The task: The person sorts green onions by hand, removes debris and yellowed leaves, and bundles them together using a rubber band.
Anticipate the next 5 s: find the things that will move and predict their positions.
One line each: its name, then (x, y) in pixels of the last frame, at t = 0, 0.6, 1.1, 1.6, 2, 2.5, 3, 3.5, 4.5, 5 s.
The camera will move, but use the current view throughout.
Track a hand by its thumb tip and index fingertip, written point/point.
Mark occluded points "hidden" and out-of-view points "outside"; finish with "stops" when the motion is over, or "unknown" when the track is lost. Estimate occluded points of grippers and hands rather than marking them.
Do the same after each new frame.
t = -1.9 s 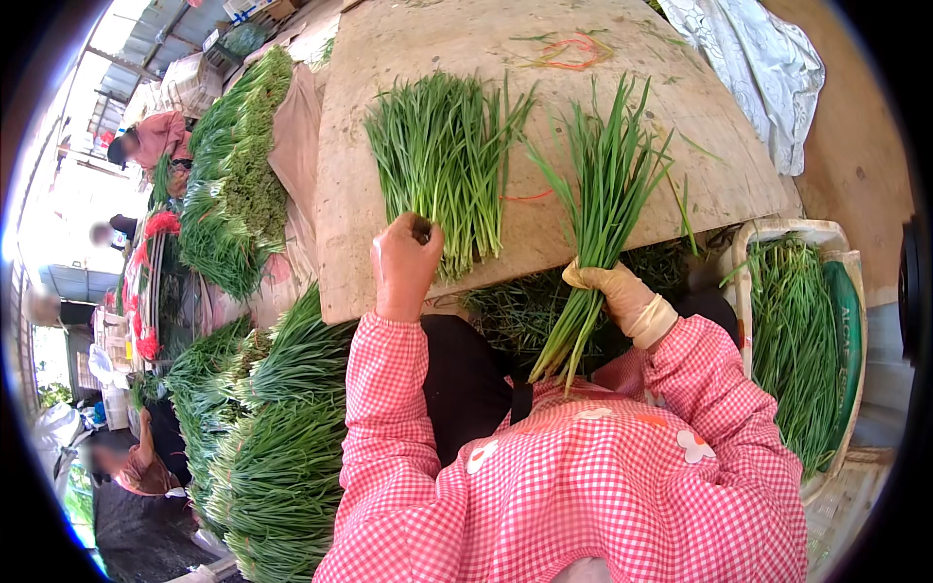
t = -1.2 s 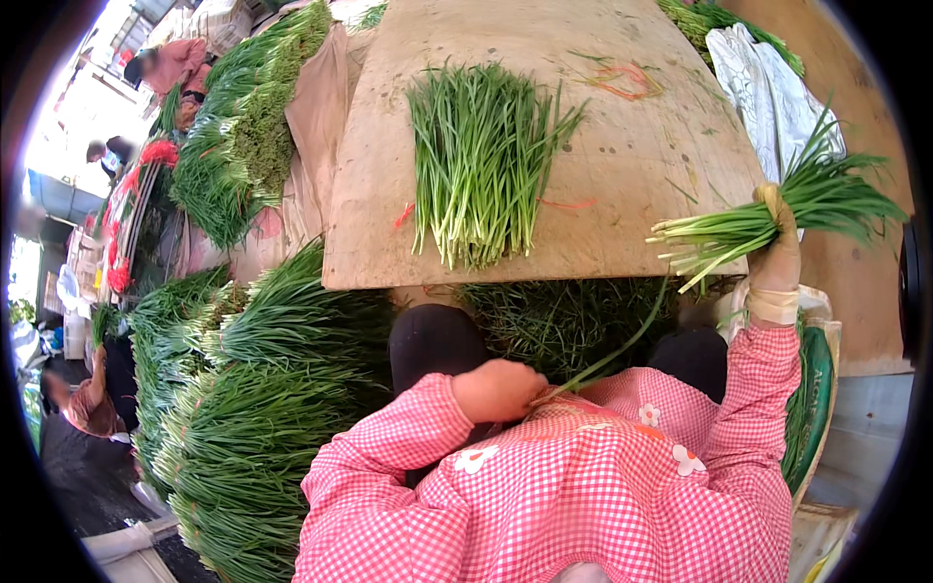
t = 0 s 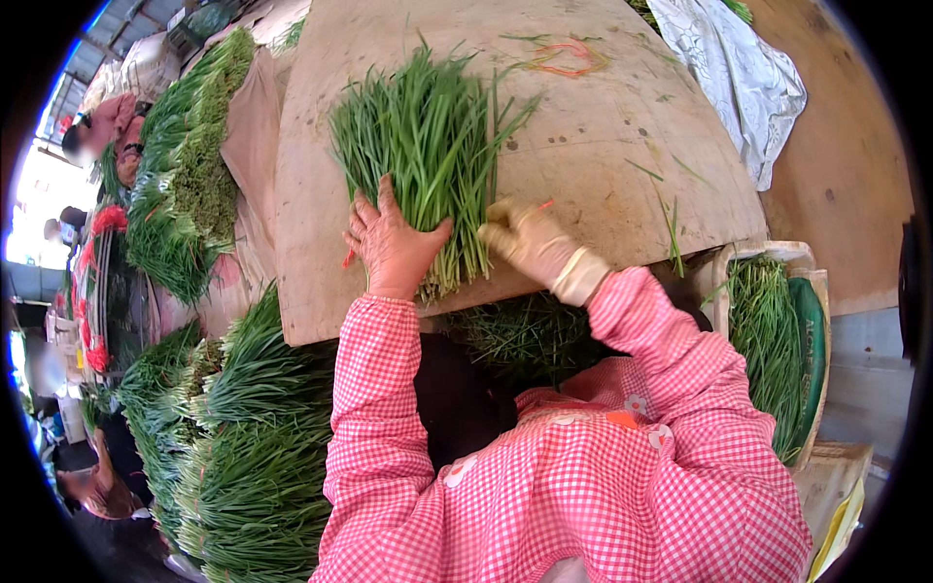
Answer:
thick bunch of green onions with yellowed leaves: hidden hidden hidden hidden hidden (718, 424) (747, 431) (726, 432) (762, 388) (759, 394)
left hand: (443, 224)/(379, 178) (417, 203)/(366, 172) (397, 195)/(378, 151) (382, 192)/(364, 150) (394, 189)/(381, 147) (398, 186)/(384, 145) (387, 189)/(374, 145) (417, 159)/(406, 105) (745, 430)/(739, 430) (752, 401)/(748, 418)
right hand: (482, 232)/(495, 217) (583, 316)/(571, 278) (715, 480)/(736, 482) (730, 473)/(749, 469) (710, 467)/(727, 466) (693, 460)/(714, 459) (730, 470)/(730, 470) (704, 483)/(707, 474) (711, 464)/(739, 441) (726, 441)/(743, 418)

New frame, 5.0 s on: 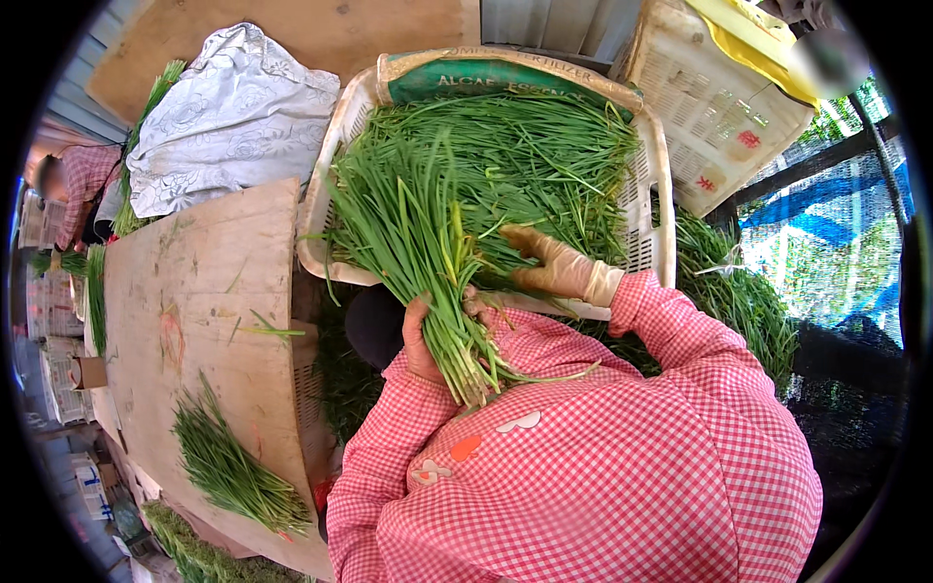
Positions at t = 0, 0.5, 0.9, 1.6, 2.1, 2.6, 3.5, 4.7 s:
thick bunch of green onions with yellowed leaves: (426, 270) (398, 272) (402, 268) (406, 273) (384, 273) (301, 337) (227, 417) (141, 420)
left hand: (425, 291)/(461, 281) (383, 305)/(426, 279) (383, 307)/(424, 279) (385, 304)/(426, 279) (386, 297)/(424, 274) (294, 364)/(325, 338) (270, 468)/(286, 424) (171, 448)/(115, 404)
right hand: (512, 282)/(507, 232) (535, 274)/(537, 254) (582, 264)/(613, 235) (585, 218)/(586, 214) (577, 236)/(580, 206) (397, 355)/(348, 312) (366, 330)/(325, 267) (114, 441)/(109, 424)

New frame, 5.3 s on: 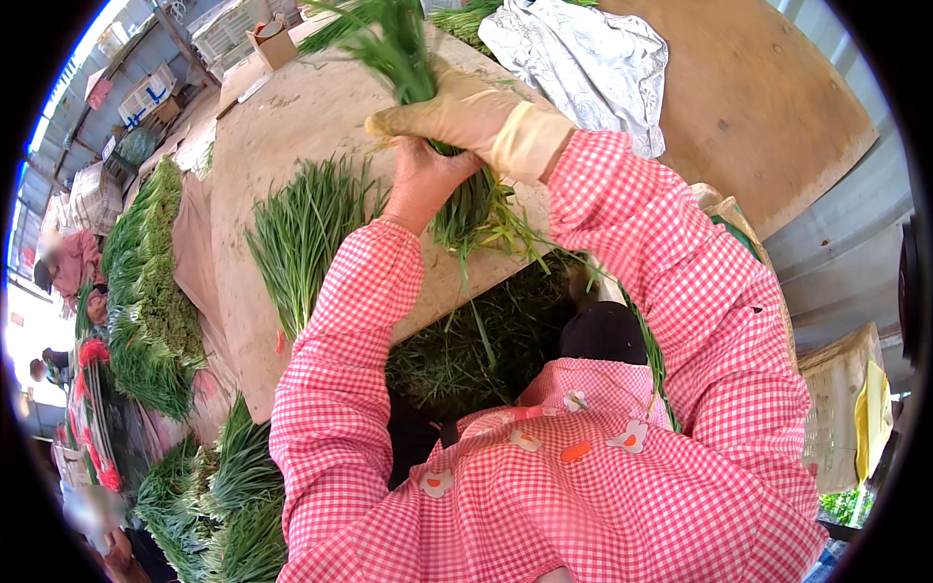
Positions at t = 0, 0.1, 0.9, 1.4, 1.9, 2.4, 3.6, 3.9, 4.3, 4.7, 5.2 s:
thick bunch of green onions with yellowed leaves: (442, 138) (442, 134) (334, 296) (359, 322) (376, 320) (373, 339) (365, 327) (360, 342) (350, 340) (356, 354) (348, 367)
left hand: (487, 145)/(454, 100) (462, 127)/(442, 99) (274, 276)/(276, 272) (287, 303)/(290, 294) (276, 317)/(284, 317) (273, 329)/(276, 316) (272, 339)/(282, 331) (269, 344)/(278, 339) (263, 342)/(270, 340) (277, 346)/(277, 338) (257, 363)/(260, 356)
right hand: (378, 132)/(411, 74) (372, 143)/(411, 78) (606, 253)/(600, 256) (455, 331)/(452, 302) (609, 297)/(595, 294) (487, 352)/(466, 327) (449, 370)/(424, 383) (508, 388)/(510, 412) (573, 305)/(562, 309) (441, 348)/(439, 321) (493, 315)/(508, 307)

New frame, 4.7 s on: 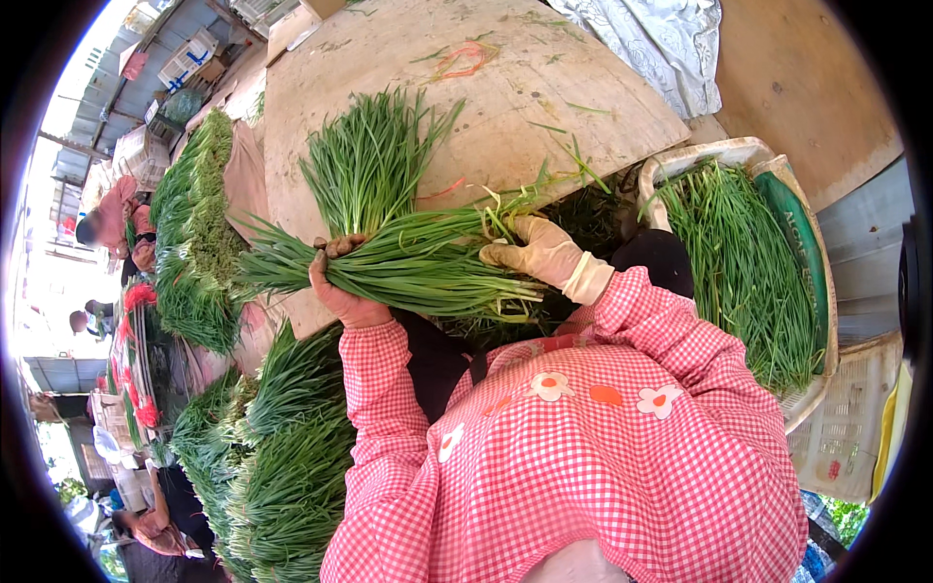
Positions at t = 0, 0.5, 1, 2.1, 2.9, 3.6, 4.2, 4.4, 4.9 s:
thick bunch of green onions with yellowed leaves: (401, 262) (391, 275) (391, 272) (405, 271) (379, 284) (384, 287) (365, 289) (368, 290) (378, 289)
left hand: (323, 252)/(324, 245) (301, 269)/(305, 262) (305, 277)/(313, 271) (329, 272)/(340, 243) (300, 283)/(310, 274) (308, 274)/(307, 266) (294, 278)/(296, 271) (290, 275)/(292, 269) (314, 268)/(316, 257)
right hand: (485, 256)/(485, 234) (540, 236)/(555, 230) (503, 294)/(486, 255) (493, 272)/(482, 270) (508, 324)/(492, 289) (473, 272)/(474, 269) (641, 234)/(624, 228) (577, 277)/(577, 261) (447, 266)/(452, 281)

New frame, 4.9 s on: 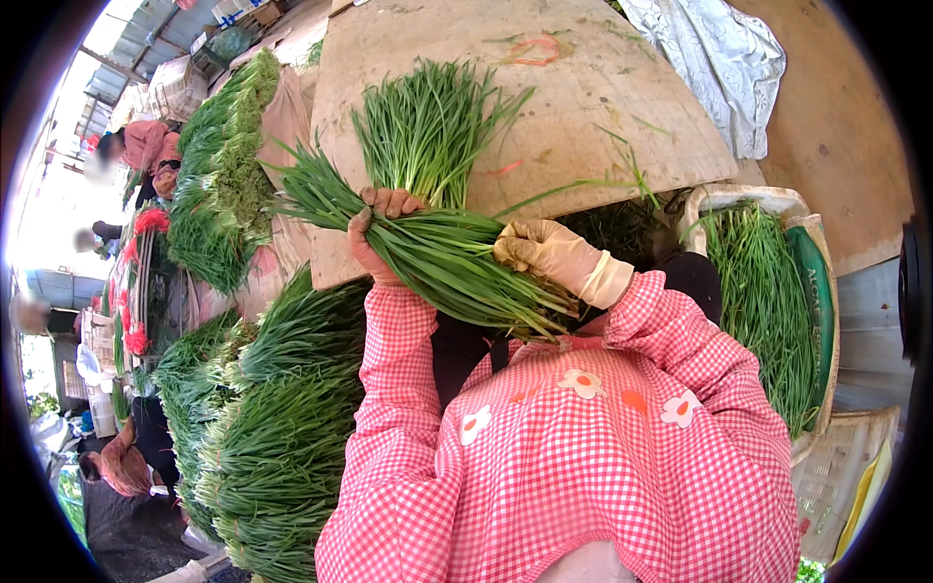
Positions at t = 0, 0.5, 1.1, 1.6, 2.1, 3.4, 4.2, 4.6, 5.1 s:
thick bunch of green onions with yellowed leaves: (426, 251) (428, 252) (470, 246) (461, 249) (449, 255) (455, 246) (438, 240) (450, 240) (450, 242)
left hand: (363, 214)/(367, 204) (349, 216)/(357, 218) (393, 216)/(404, 214) (386, 220)/(399, 213) (374, 236)/(389, 208) (378, 241)/(392, 236) (353, 246)/(371, 216) stops
right hand: (505, 241)/(504, 258) (581, 272)/(579, 258) (604, 203)/(597, 207) (576, 291)/(559, 271) (624, 235)/(619, 254) (550, 258)/(533, 275) (687, 223)/(674, 233) (605, 271)/(601, 249) (572, 269)/(563, 238)

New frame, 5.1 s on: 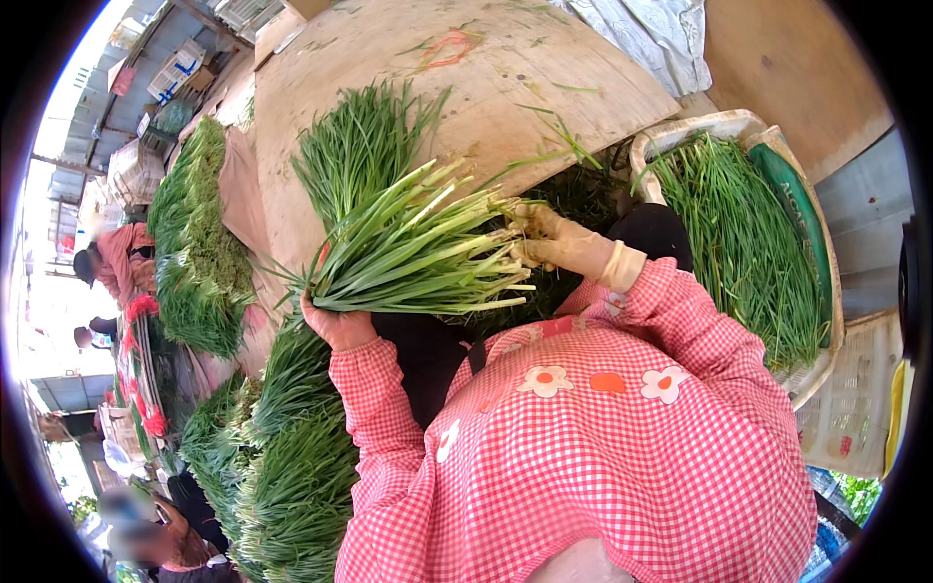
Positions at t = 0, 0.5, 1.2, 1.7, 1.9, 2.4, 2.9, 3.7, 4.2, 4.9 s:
thick bunch of green onions with yellowed leaves: (401, 259) (400, 258) (378, 278) (377, 279) (387, 277) (367, 286) (396, 286) (418, 283) (385, 273) (426, 270)
left hand: (307, 286)/(320, 249) (309, 285)/(321, 244) (277, 272)/(284, 271) (286, 271)/(293, 269) (294, 265)/(301, 264) (270, 290)/(276, 289) (293, 275)/(298, 269) (308, 264)/(313, 257) (300, 267)/(311, 268) (359, 257)/(371, 255)
right hand: (515, 255)/(503, 226) (609, 168)/(596, 182) (529, 307)/(520, 314) (523, 273)/(501, 253) (486, 293)/(462, 278) (573, 262)/(572, 249) (502, 256)/(491, 254) (479, 263)/(456, 245) (580, 249)/(559, 202) (535, 180)/(524, 188)

